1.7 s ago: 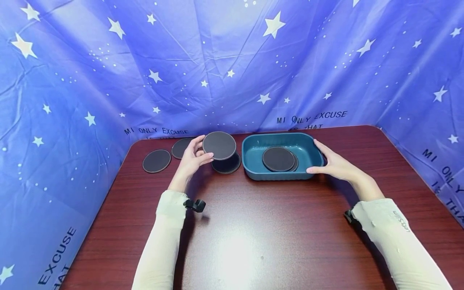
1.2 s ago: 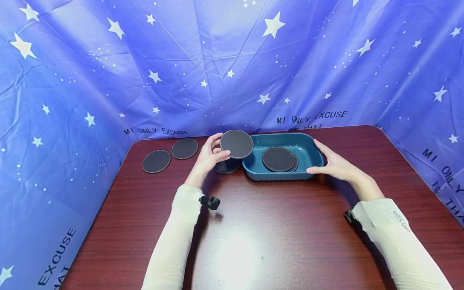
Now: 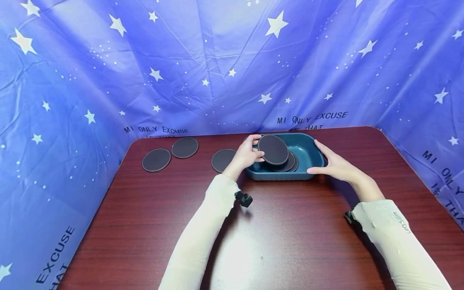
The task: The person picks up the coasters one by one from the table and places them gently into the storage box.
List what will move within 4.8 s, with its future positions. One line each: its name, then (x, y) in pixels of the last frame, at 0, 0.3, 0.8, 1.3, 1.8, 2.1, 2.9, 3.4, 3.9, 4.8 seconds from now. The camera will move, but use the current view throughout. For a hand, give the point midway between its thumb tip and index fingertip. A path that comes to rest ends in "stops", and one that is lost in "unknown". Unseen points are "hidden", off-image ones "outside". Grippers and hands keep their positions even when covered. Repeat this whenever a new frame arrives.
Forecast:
left hand: (267, 145) (271, 148) (272, 149) (272, 145) (261, 137) (246, 134) (186, 132) (158, 141) (149, 153) (156, 160)

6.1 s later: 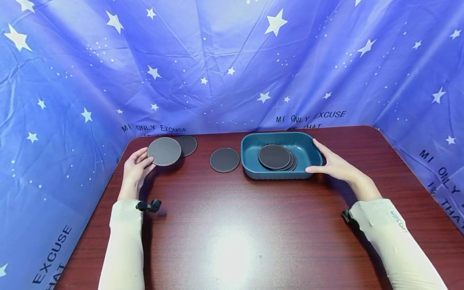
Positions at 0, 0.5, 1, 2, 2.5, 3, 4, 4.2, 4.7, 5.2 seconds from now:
round black coaster: (164, 151) (182, 144) (206, 143) (251, 146) (266, 150) (269, 153) stops
left hand: (152, 153) (169, 145) (193, 142) (240, 141) (258, 143) (263, 145) (266, 140) (261, 136) (242, 134) (227, 140)

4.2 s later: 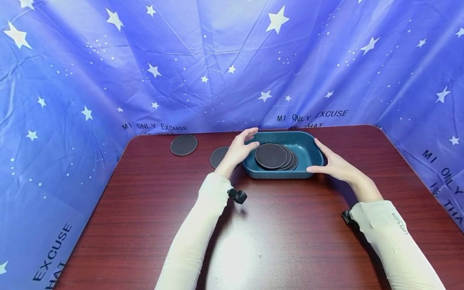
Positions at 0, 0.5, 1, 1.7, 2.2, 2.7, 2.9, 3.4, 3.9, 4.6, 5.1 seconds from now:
round black coaster: (220, 158) (220, 158) (220, 158) (220, 158) (225, 159) (226, 160) (225, 159) (220, 156) (219, 155) (217, 152) (226, 143)
left hand: (262, 135) (243, 133) (227, 139) (219, 151) (223, 158) (225, 159) (224, 159) (218, 157) (215, 155) (211, 151) (218, 142)

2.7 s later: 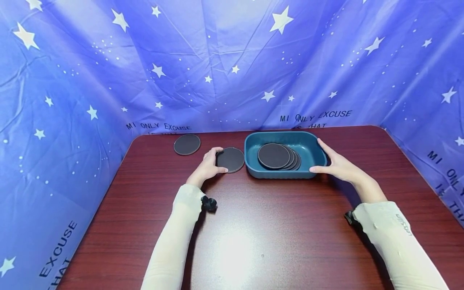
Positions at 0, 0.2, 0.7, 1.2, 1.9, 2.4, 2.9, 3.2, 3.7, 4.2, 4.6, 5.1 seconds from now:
round black coaster: (230, 160) (229, 159) (224, 156) (222, 155) (220, 151) (229, 143) (247, 142) (257, 145) (265, 151) (269, 153) stops
left hand: (228, 159) (227, 159) (221, 156) (218, 155) (214, 151) (222, 142) (238, 138) (249, 139) (259, 141) (264, 143) (266, 140) (254, 136)

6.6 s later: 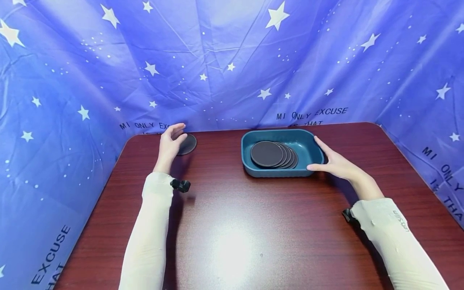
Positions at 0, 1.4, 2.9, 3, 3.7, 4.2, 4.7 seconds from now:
round black coaster: (186, 144) (183, 143) (184, 144) (184, 144) (189, 143) (199, 139) (214, 138)
left hand: (187, 129) (180, 147) (174, 147) (175, 147) (179, 145) (189, 141) (203, 138)

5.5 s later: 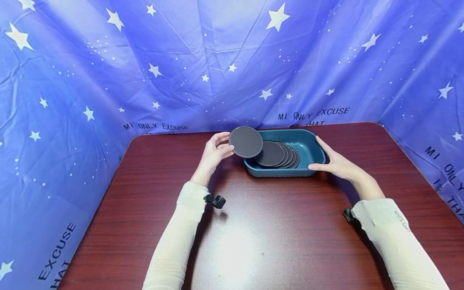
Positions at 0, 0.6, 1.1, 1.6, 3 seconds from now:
round black coaster: (246, 142) (261, 148) (263, 151) stops
left hand: (234, 140) (252, 142) (254, 143) (250, 137) unknown

